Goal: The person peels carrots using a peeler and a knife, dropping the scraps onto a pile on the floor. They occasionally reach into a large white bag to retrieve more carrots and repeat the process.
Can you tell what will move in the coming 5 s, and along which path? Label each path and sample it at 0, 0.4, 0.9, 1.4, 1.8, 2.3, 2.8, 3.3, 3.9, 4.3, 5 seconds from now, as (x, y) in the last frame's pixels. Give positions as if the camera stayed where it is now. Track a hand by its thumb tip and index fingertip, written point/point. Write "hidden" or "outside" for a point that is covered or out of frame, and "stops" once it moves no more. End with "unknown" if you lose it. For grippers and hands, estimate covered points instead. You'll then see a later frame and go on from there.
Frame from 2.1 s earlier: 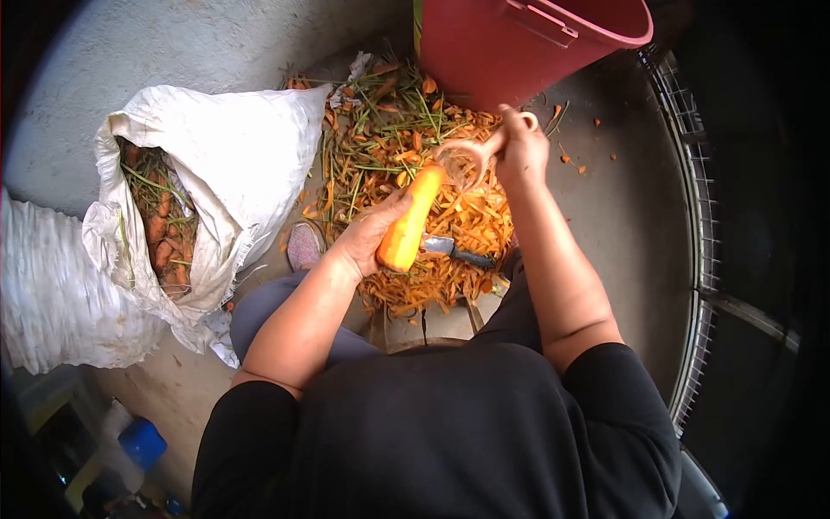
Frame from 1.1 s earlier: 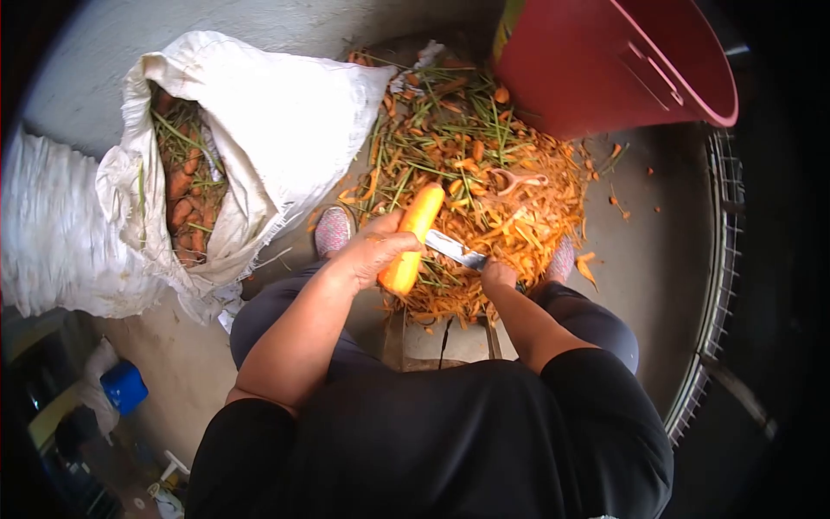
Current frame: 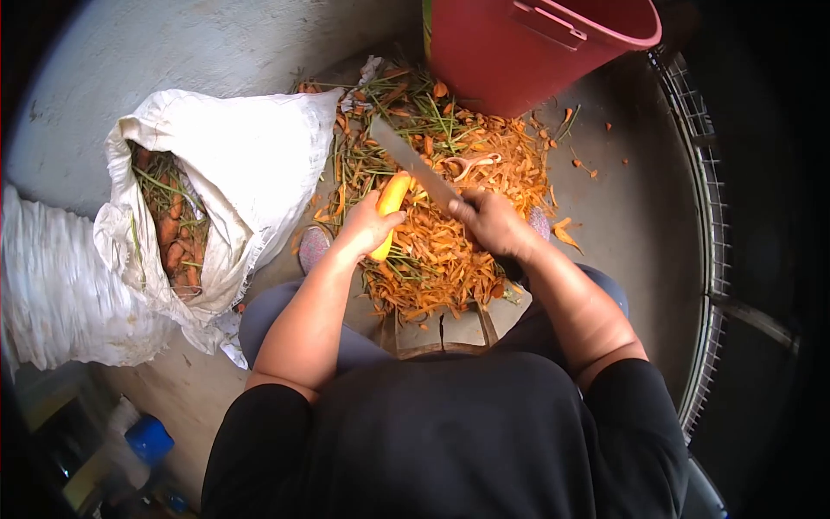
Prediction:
peeled carrot: (388, 214) (417, 196) (417, 206) (409, 194) (408, 201) (411, 223) (395, 221) (396, 221) (415, 200) (414, 215) (415, 191)
black-handled knife: (438, 189) (451, 169) (437, 181) (442, 170) (431, 178) (448, 165) (407, 195) (404, 200) (437, 177) (423, 187) (436, 182)
left hand: (400, 215)/(385, 200) (425, 216)/(419, 193) (422, 223)/(417, 204) (412, 215)/(403, 194) (412, 220)/(405, 196) (421, 200)/(430, 203) (387, 170)/(403, 174) (389, 174)/(402, 180) (423, 217)/(414, 197) (415, 244)/(419, 223) (424, 212)/(406, 194)
right hand: (452, 207)/(458, 212) (436, 197)/(449, 173) (429, 204)/(447, 203) (431, 183)/(450, 189) (420, 202)/(443, 187) (433, 177)/(441, 181) (404, 244)/(435, 206) (403, 234)/(429, 206) (426, 208)/(442, 200) (430, 226)/(449, 212) (423, 195)/(438, 203)

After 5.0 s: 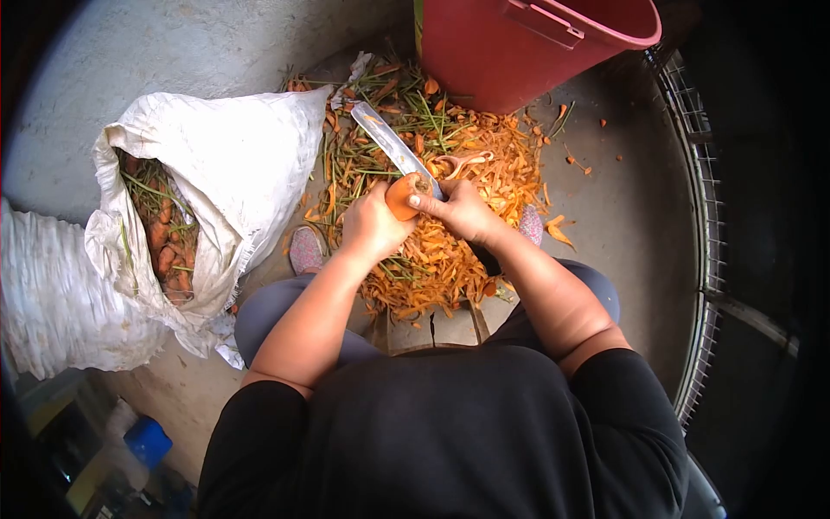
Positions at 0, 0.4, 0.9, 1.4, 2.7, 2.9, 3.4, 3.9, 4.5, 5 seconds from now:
peeled carrot: (403, 196) (401, 198) (388, 211) hidden hidden hidden hidden hidden hidden hidden
small carrot: hidden hidden hidden hidden (165, 257) (168, 269) (252, 178) (388, 190) (400, 201) (398, 204)
pink Y-shaped peeler: (463, 161) (463, 161) (463, 161) (463, 161) (459, 166) (462, 172) (456, 185) (453, 161) (471, 144) (455, 163)
black-handled knife: (425, 184) (423, 187) (452, 194) (441, 197) (453, 222) stops
left hand: (412, 217)/(394, 199) (407, 219)/(396, 200) (416, 215)/(405, 204) (224, 22)/(238, 3) (187, 278)/(174, 267) (179, 269)/(163, 266) (234, 162)/(265, 141) (374, 161)/(397, 166) (395, 177)/(412, 185) (397, 175)/(412, 180)
right hand: (411, 202)/(427, 207) (409, 201)/(424, 212) (455, 169)/(448, 195) (435, 189)/(441, 212) (477, 174)/(473, 161) (480, 184)/(472, 173) (477, 202)/(473, 192) (490, 121)/(486, 125) (498, 113)/(497, 117) (476, 125)/(474, 131)

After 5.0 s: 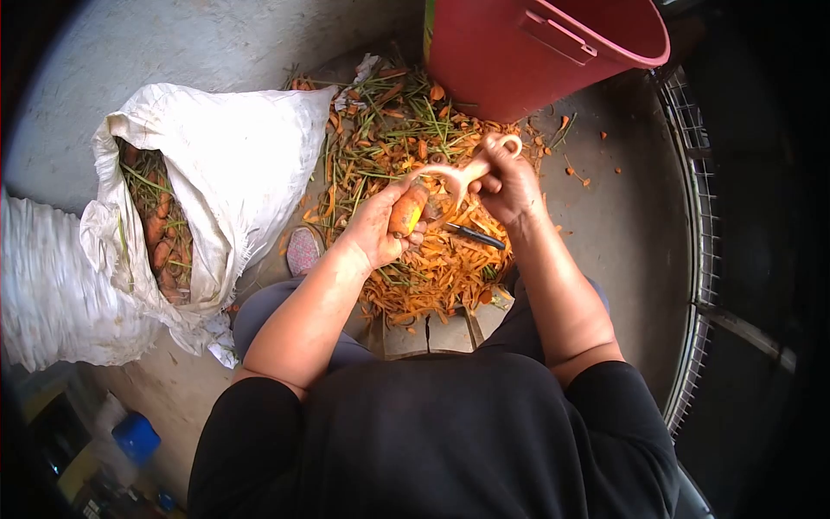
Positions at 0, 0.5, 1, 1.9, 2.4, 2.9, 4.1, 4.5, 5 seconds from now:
small carrot: (407, 211) (409, 220) (411, 220) (409, 226) stops
pink Y-shaped peeler: (467, 174) (458, 190) (466, 173) (443, 196) (435, 207) (440, 200) (446, 191) (440, 199) (446, 194)
left hand: (407, 182)/(422, 188) (408, 185)/(425, 194) (410, 189)/(426, 201) (410, 192)/(427, 194) (403, 187)/(424, 192) (407, 183)/(422, 192) (413, 189)/(429, 204) stops
right hand: (489, 137)/(487, 142) (473, 143)/(474, 150) (485, 136)/(483, 146) (452, 154)/(455, 160) (445, 161)/(447, 166) (453, 153)/(455, 160) (454, 151)/(459, 158) (449, 154)/(452, 160) (456, 151)/(457, 158)

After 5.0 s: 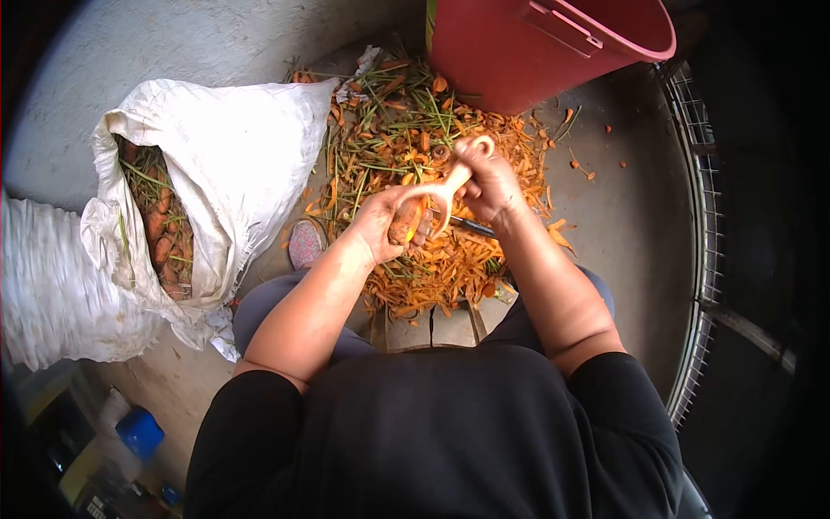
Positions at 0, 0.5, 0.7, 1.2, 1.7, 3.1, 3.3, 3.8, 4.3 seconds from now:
small carrot: (406, 221) (405, 216) (408, 223) (401, 216) (403, 218) (406, 217) (407, 218) (421, 210) (400, 205)
pink Y-shaped peeler: (449, 187) (454, 174) (443, 188) (456, 167) (437, 193) (456, 171) (450, 174) (471, 160) (470, 153)
left hand: (409, 185)/(428, 196) (402, 179)/(420, 191) (410, 184)/(426, 193) (404, 179)/(421, 189) (405, 180)/(421, 190) (405, 181)/(422, 191) (406, 184)/(422, 192) (430, 219)/(438, 197) (417, 210)/(412, 192)
right hand: (459, 143)/(460, 150) (468, 134)/(467, 140) (451, 147)/(452, 151) (474, 127)/(474, 138) (450, 144)/(449, 151) (470, 130)/(472, 141) (461, 135)/(466, 146) (485, 129)/(490, 136) (489, 135)/(490, 146)

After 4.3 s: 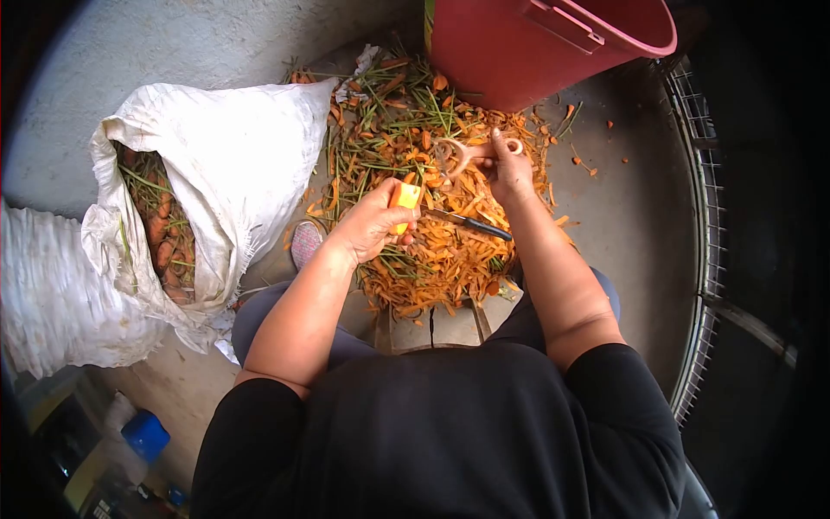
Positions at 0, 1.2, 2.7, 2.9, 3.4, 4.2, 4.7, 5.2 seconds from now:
small carrot: (403, 206) (416, 215) (421, 200) (414, 203) (404, 209) (409, 214) (416, 209) (417, 203)
pink Y-shaped peeler: (472, 152) hidden (455, 171) stops
black-handled knife: (460, 221) (463, 188) (435, 198) (431, 203) (439, 186) (426, 196) (434, 194) (445, 188)
left hand: (421, 212)/(415, 193) (436, 238)/(423, 220) (410, 203)/(403, 201) (411, 204)/(403, 201) (406, 176)/(416, 185) (404, 188)/(420, 194) (425, 223)/(415, 200) (425, 220)/(416, 210)
right hand: (492, 133)/(492, 144) (442, 228)/(457, 182) (414, 206)/(430, 219) (415, 202)/(433, 230) (414, 223)/(446, 187) (404, 229)/(436, 209) (420, 210)/(436, 222) (445, 168)/(438, 213)

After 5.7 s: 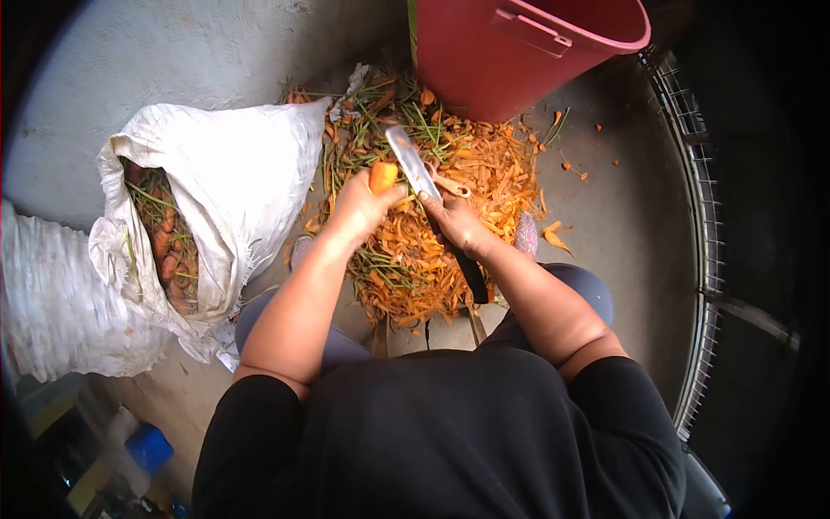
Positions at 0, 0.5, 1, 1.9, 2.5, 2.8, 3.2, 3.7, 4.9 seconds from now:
carrot with green stem: hidden hidden hidden (191, 267) (142, 267) (239, 167) (368, 166) (355, 163) (400, 204)
pink Y-shaped peeler: (446, 183) (446, 183) (446, 183) (455, 180) (461, 179) (445, 174) (465, 151) (443, 146) (468, 153)
black-handled knife: (433, 205) (440, 221) (435, 233) (438, 247) stops
left hand: (404, 186)/(392, 189) (216, 105)/(201, 87) (208, 261)/(211, 260) (211, 288)/(202, 274) (155, 269)/(136, 258) (243, 174)/(241, 160) (376, 185)/(361, 165) (357, 156)/(356, 155) (392, 184)/(416, 185)
right hand: (421, 193)/(435, 228) (449, 230)/(460, 229) (449, 222)/(445, 210) (459, 196)/(467, 190) (470, 203)/(473, 188) (465, 190)/(465, 183) (482, 159)/(483, 158) (460, 154)/(465, 150) (486, 122)/(491, 132)

